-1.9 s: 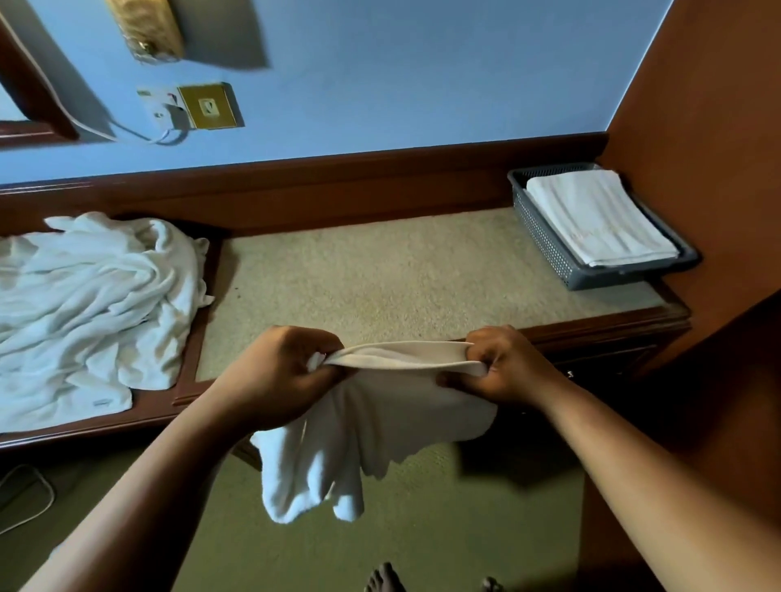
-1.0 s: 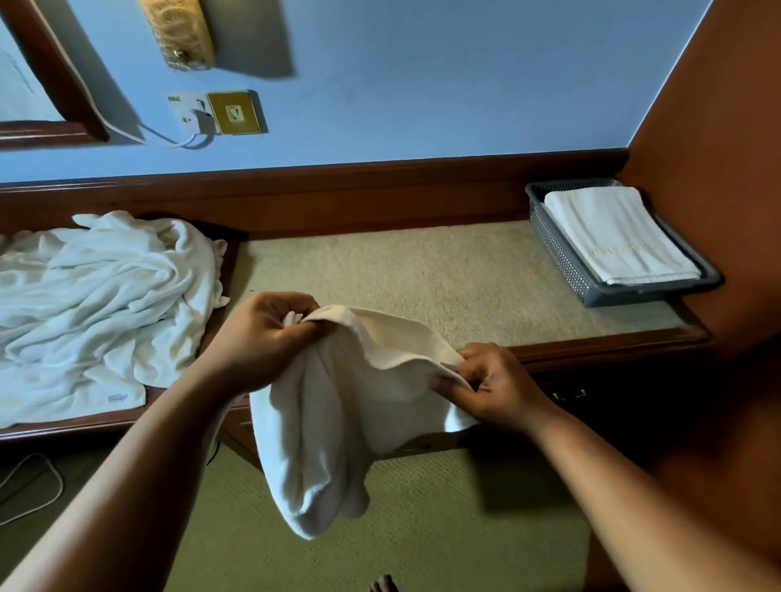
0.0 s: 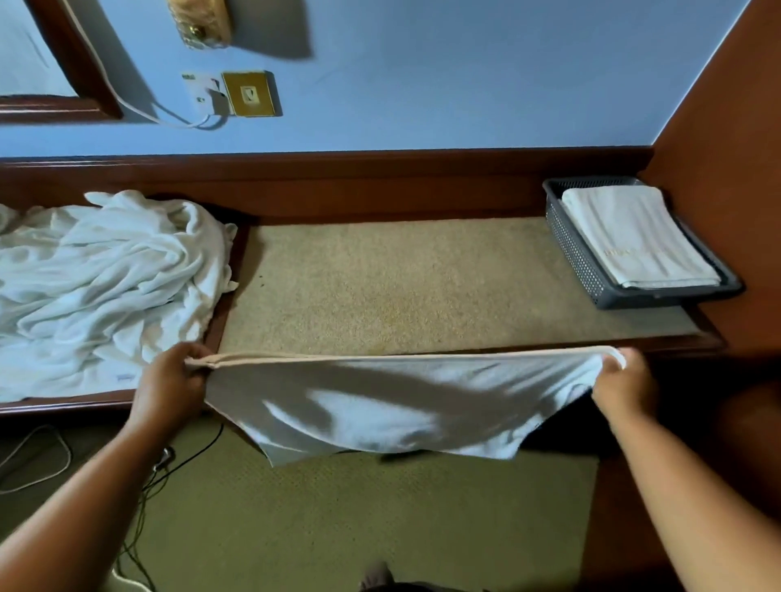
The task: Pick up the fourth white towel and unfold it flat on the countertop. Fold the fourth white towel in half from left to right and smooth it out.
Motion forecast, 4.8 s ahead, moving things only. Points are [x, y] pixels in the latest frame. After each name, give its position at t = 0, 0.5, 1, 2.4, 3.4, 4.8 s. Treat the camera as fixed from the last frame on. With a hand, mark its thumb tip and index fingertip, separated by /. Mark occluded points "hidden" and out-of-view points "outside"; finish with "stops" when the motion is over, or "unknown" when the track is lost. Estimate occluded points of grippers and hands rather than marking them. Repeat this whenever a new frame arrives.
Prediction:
white hotel towel: [403, 403] [407, 365] [409, 272] [395, 280] [385, 292] [401, 290]
left hand: [206, 375]/[212, 366] [236, 285]/[227, 277] [319, 175]/[280, 173] [407, 281]/[374, 248] [252, 360]/[241, 364] [491, 343]/[490, 331]
right hand: [607, 358]/[606, 360] [599, 298]/[599, 286] [469, 170]/[493, 154] [448, 285]/[457, 250] [292, 371]/[290, 352] [534, 332]/[550, 335]

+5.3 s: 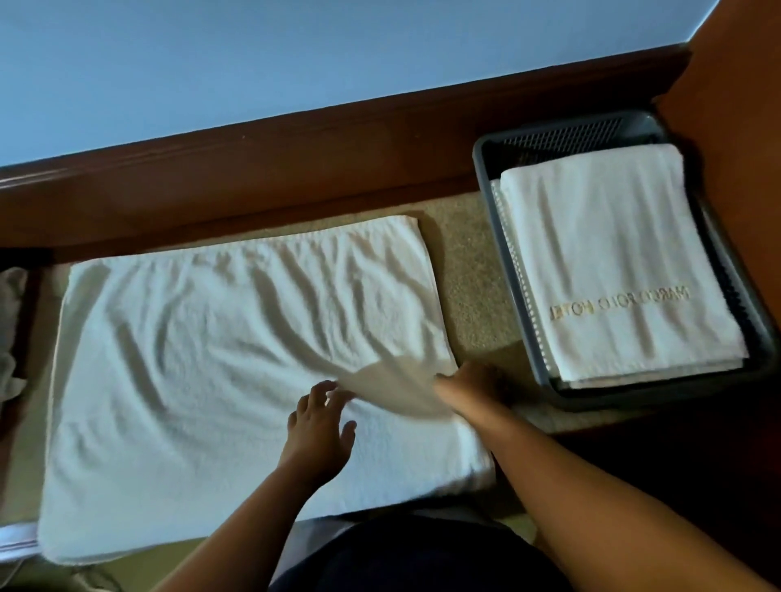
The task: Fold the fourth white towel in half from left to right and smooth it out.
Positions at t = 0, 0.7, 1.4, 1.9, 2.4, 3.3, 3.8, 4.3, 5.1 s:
white hotel towel: [256, 385] [264, 354] [253, 394] [243, 399] [204, 394] [246, 410] [307, 429] [318, 407] [310, 459]
left hand: [352, 423]/[351, 394] [374, 326]/[373, 290] [279, 465]/[266, 417] [118, 517]/[110, 476] [70, 490]/[57, 491] [214, 581]/[213, 548] outside [233, 571]/[231, 563] outside
right hand: [432, 380]/[454, 390] [426, 258]/[439, 263] [402, 427]/[392, 387] [256, 468]/[255, 426] [107, 478]/[89, 451] [174, 472]/[189, 480] [321, 441]/[330, 434] [317, 544]/[332, 529] outside/[348, 582]

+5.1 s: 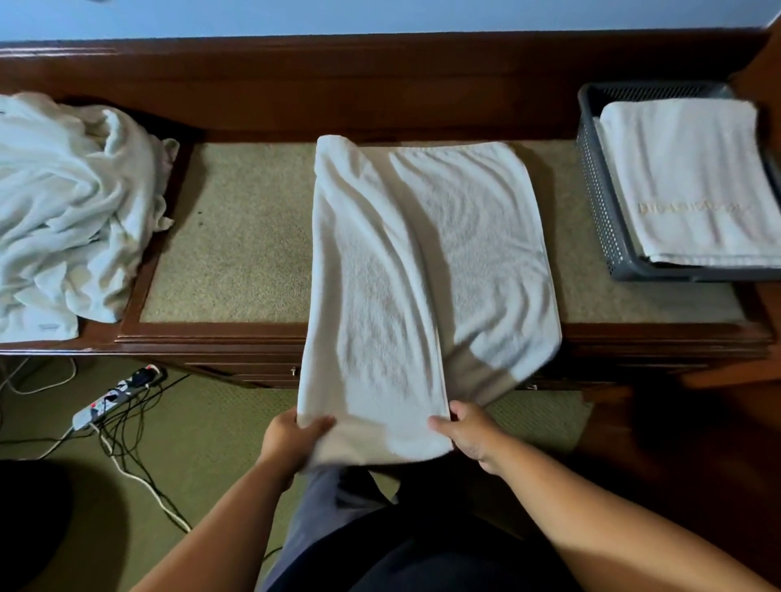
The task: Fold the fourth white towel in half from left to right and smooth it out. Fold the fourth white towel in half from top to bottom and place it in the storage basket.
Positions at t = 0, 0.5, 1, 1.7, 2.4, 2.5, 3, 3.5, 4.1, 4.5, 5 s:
white hotel towel: [421, 299] [429, 265] [425, 251] [414, 223] [420, 239] [419, 239] [427, 250] [425, 259] [391, 257] [369, 258] [373, 259]
left hand: [334, 419]/[317, 423] [332, 412]/[319, 383] [361, 331]/[359, 307] [337, 163]/[335, 171] [335, 162]/[319, 153] [338, 164]/[318, 147] [379, 294]/[368, 259] [361, 356]/[356, 314] [349, 349]/[349, 320] [329, 341]/[327, 301] [327, 361]/[352, 322]
right hand: [418, 420]/[432, 413] [435, 376]/[443, 346] [418, 304]/[442, 279] [381, 161]/[372, 169] [425, 169]/[437, 155] [425, 178]/[438, 162] [469, 308]/[493, 279] [515, 307]/[536, 297] [448, 328]/[455, 311] [370, 380]/[373, 361] [380, 387]/[391, 336]

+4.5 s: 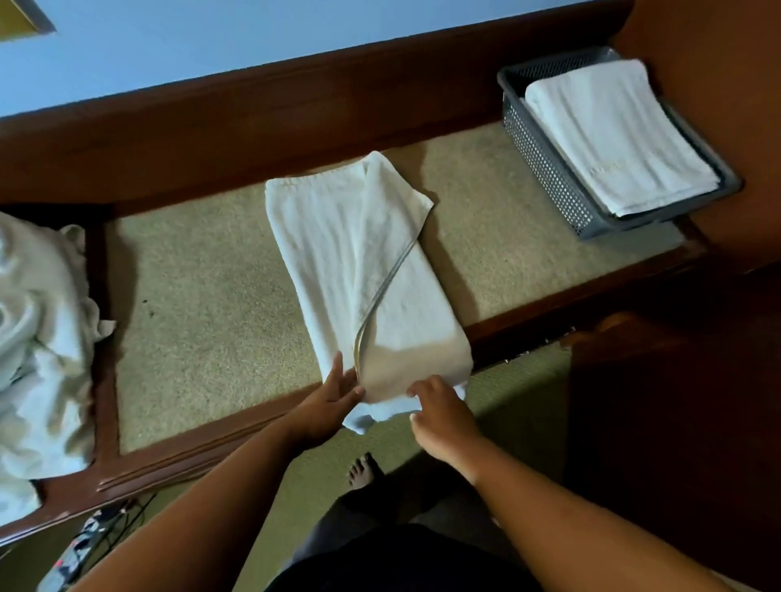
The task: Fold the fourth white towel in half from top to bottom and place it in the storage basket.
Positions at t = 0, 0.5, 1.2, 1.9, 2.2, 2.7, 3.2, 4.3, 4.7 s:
white hotel towel: [369, 293] [373, 292] [369, 282] [355, 256] [349, 247] [360, 259] [368, 288] [382, 342] [401, 358]
left hand: [363, 393]/[339, 351] [366, 414]/[375, 363] [374, 352]/[354, 310] [291, 214]/[292, 211] [295, 190]/[301, 203] [305, 214]/[284, 214] [312, 266]/[294, 273] [368, 456]/[365, 457] [400, 503]/[362, 478]
right hand: [415, 415]/[408, 395] [425, 418]/[417, 362] [413, 340]/[406, 306] [366, 224]/[360, 191] [339, 182]/[343, 159] [377, 206]/[388, 189] [433, 299]/[435, 283] [457, 428]/[463, 436] [487, 441]/[493, 435]

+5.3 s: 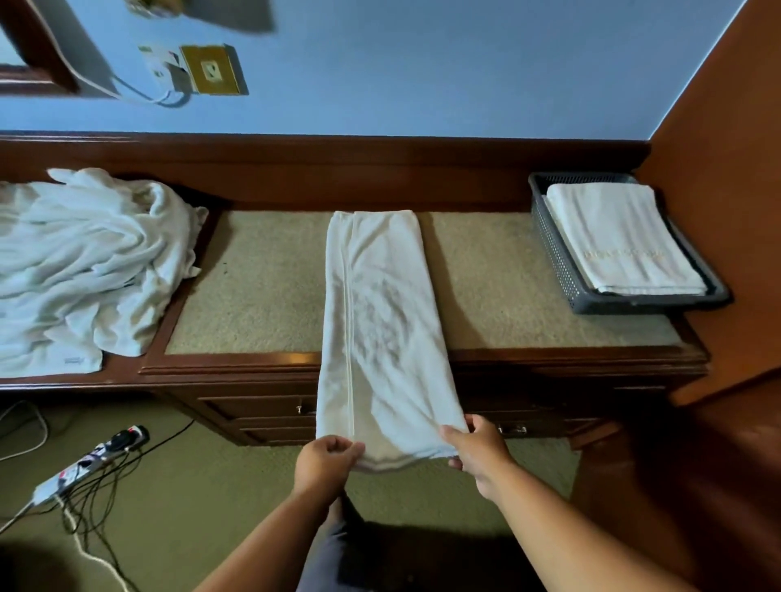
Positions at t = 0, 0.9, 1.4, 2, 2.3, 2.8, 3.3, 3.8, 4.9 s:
white hotel towel: [384, 336] [395, 362] [402, 306] [373, 216] [369, 223] [373, 245] [376, 258] [359, 167] [367, 259]
left hand: [362, 447]/[354, 458] [358, 456]/[342, 425] [324, 352]/[340, 337] [319, 213]/[326, 207] [331, 204]/[336, 206] [347, 214]/[348, 223] [341, 224]/[329, 234] [336, 168]/[335, 171] [323, 323]/[313, 323]
right hand: [442, 427]/[449, 423] [470, 433]/[485, 393] [482, 337]/[484, 311] [440, 224]/[443, 187] [421, 208]/[426, 187] [417, 210]/[416, 207] [410, 224]/[424, 229] [400, 152]/[406, 157] [411, 315]/[422, 315]

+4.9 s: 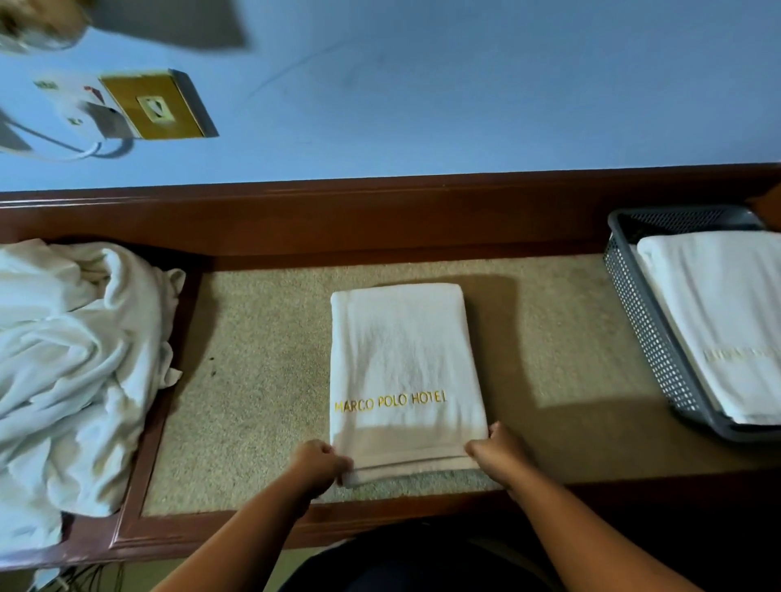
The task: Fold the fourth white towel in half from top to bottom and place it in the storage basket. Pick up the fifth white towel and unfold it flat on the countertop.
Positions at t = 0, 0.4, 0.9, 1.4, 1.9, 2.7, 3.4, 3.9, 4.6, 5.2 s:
white hotel towel: [405, 378] [417, 371] [686, 337] outside outside outside outside hidden hidden hidden
left hand: [349, 465]/[335, 465] [378, 416]/[379, 414] [588, 328]/[586, 320] outside outside [772, 393]/[750, 298] [649, 439]/[601, 369] outside outside outside
right hand: [467, 447]/[478, 438] [457, 414]/[458, 407] [735, 341]/[693, 323] outside outside outside [720, 382]/[744, 328] outside/[129, 573] outside outside

